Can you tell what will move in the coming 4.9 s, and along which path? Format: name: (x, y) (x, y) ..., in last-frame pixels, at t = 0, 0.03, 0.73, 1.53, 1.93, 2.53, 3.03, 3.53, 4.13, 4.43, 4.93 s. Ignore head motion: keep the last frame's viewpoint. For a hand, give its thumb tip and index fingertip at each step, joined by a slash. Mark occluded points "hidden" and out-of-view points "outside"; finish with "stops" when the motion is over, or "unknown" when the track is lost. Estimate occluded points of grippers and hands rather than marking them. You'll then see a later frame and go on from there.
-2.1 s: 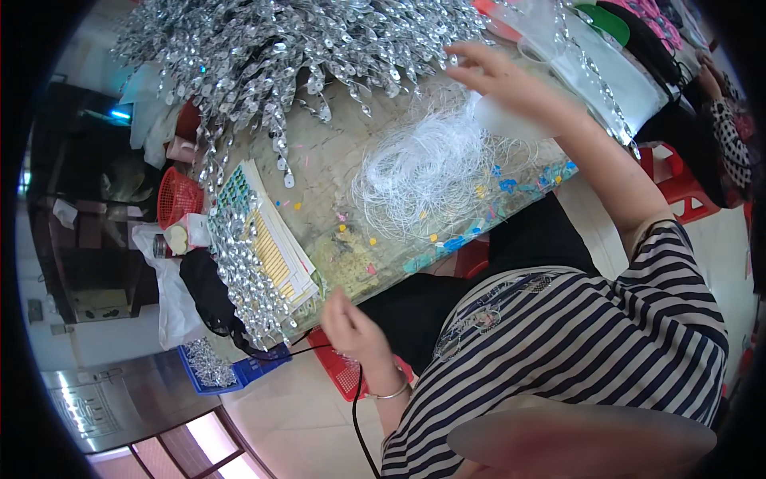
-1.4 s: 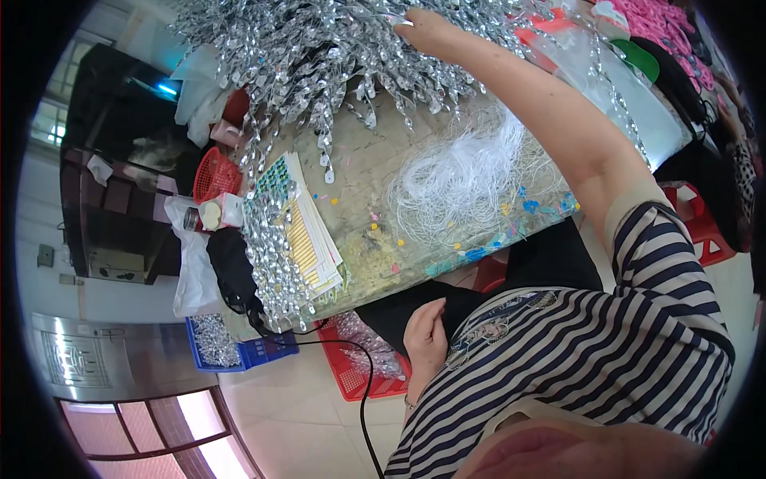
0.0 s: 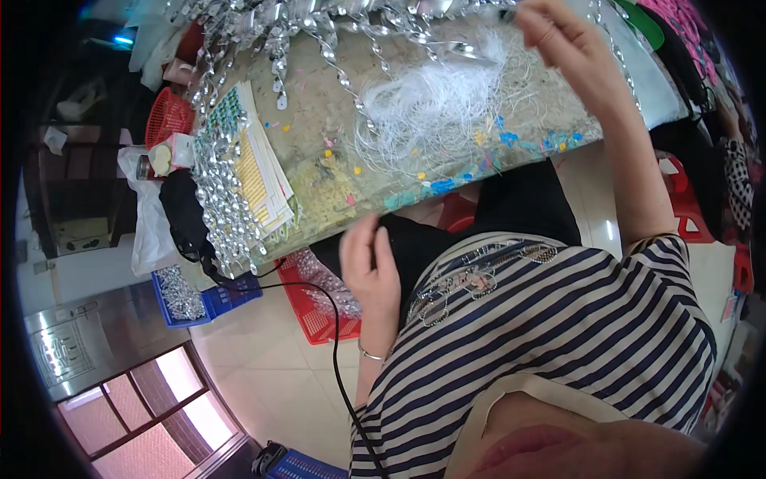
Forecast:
twisted silver strip ornament: (359, 26) (358, 43) (422, 219) (389, 209) (382, 219) (382, 200) (379, 210) (375, 216) (387, 212) stops
thin white string: hidden hidden hidden (427, 199) (435, 200) (446, 178) (436, 190) (429, 195) (428, 217) (441, 207) (427, 215)
left hand: (389, 237)/(380, 221) (386, 232)/(367, 213) (425, 225)/(432, 227) (418, 214)/(401, 186) (411, 229)/(412, 224) (413, 210)/(411, 201) (410, 221)/(411, 211) (403, 224)/(403, 215) (419, 223)/(418, 214) (418, 221)/(414, 210) (414, 217)/(414, 206)
right hand: (525, 21)/(517, 20) (518, 46)/(508, 42) (469, 172)/(461, 165) (450, 199)/(452, 189) (475, 168)/(478, 169) (481, 153)/(482, 155) (459, 162)/(460, 164) (461, 183)/(464, 182) (443, 216)/(440, 218) (445, 228)/(430, 202) (439, 210)/(439, 216)

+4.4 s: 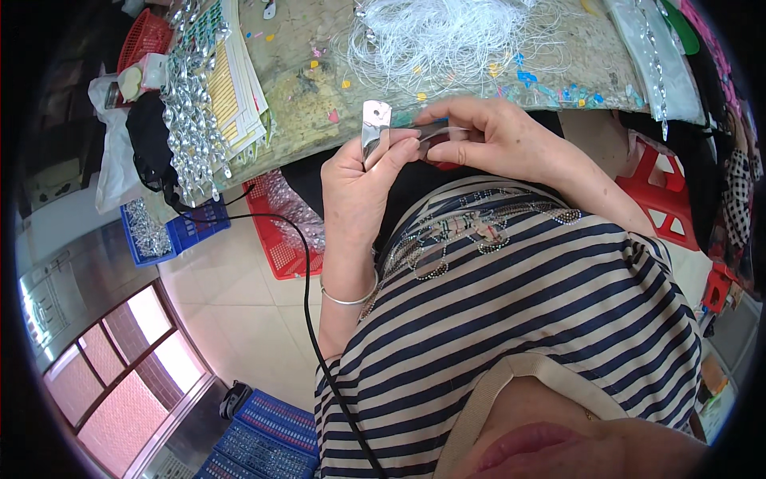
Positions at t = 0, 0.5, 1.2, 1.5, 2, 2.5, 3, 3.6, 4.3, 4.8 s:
twisted silver strip ornament: (375, 128) (373, 127) (393, 119) (394, 119) (391, 122) (385, 125) (387, 126) (388, 127) (401, 132) (413, 134)
thin white string: (440, 133) (424, 139) (420, 101) (421, 105) (412, 117) (409, 123) (414, 117) (413, 119) (415, 122) (423, 123)
left hand: (411, 144)/(407, 132) (407, 139)/(408, 127) (410, 141)/(396, 102) (410, 139)/(398, 105) (405, 139)/(397, 109) (396, 139)/(392, 111) (397, 141)/(395, 117) (399, 143)/(399, 119) (412, 151)/(410, 125) (416, 156)/(409, 123)
right hand: (442, 157)/(427, 126) (438, 135)/(436, 143) (441, 95)/(434, 95) (441, 104)/(436, 102) (437, 119)/(434, 115) (437, 127)/(436, 123) (440, 120)/(439, 116) (440, 120)/(438, 116) (433, 122)/(431, 117) (439, 128)/(440, 118)

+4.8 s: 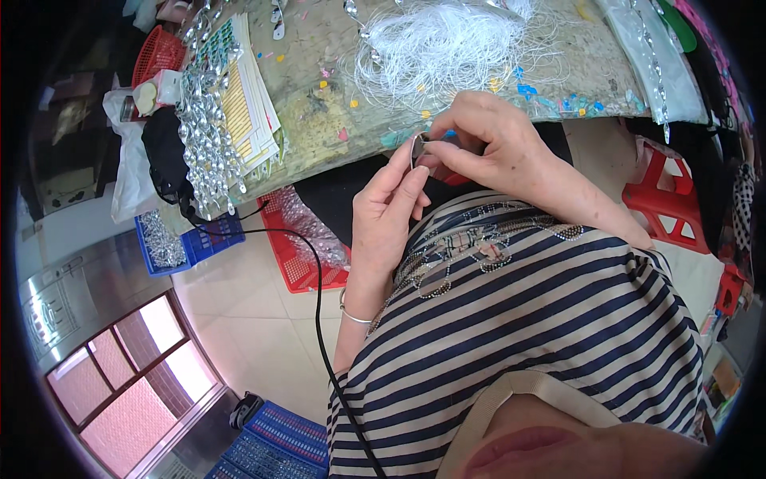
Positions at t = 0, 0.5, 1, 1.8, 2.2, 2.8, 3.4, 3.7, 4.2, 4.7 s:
twisted silver strip ornament: (418, 151) (431, 159) (354, 249) (353, 244) stops
thin white string: (426, 140) (433, 142) (426, 155) (441, 142) (444, 143) (439, 142) (439, 141) (447, 144) (438, 158) (442, 141)
left hand: (421, 172)/(414, 140) (428, 184)/(425, 149) (439, 167)/(443, 156) (390, 177)/(391, 167) (432, 153)/(439, 144) (433, 151)/(440, 143) (437, 158)/(445, 149) (441, 160)/(449, 151) (451, 167)/(459, 159) (434, 155)/(438, 147)
right hand: (441, 144)/(441, 135) (438, 129)/(437, 135) (433, 148)/(431, 153) (520, 100)/(518, 102) (452, 132)/(451, 128) (447, 136)/(445, 132) (449, 136)/(434, 133) (451, 130)/(440, 134) (446, 152)/(437, 150) (454, 129)/(442, 133)

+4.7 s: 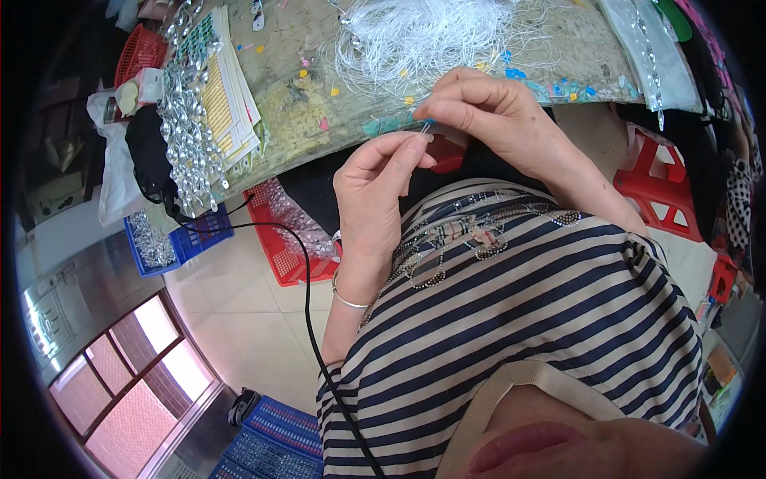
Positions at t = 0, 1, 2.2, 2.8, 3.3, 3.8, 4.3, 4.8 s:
thin white string: (425, 127) (431, 133) (433, 143) (450, 130) (412, 131) (412, 131) (418, 144) (409, 136)
left hand: (417, 142)/(422, 134) (421, 147)/(426, 141) (423, 152)/(429, 149) (415, 153)/(416, 143) (412, 146)/(419, 137) (412, 147)/(415, 142) (419, 154)/(423, 156) (408, 151)/(412, 145)
right hand: (438, 114)/(424, 119) (445, 131)/(441, 136) (451, 141)/(445, 134) (487, 115)/(481, 120) (446, 155)/(436, 148) (441, 148)/(442, 143) (427, 137)/(431, 139) (442, 123)/(433, 118)

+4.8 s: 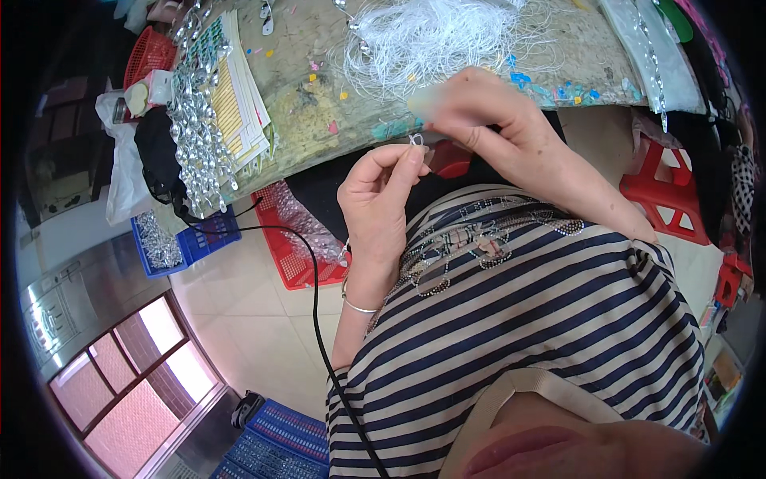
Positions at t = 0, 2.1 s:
thin white string: (416, 139) (429, 151)
right hand: (448, 126)/(439, 121) (446, 146)/(442, 145)

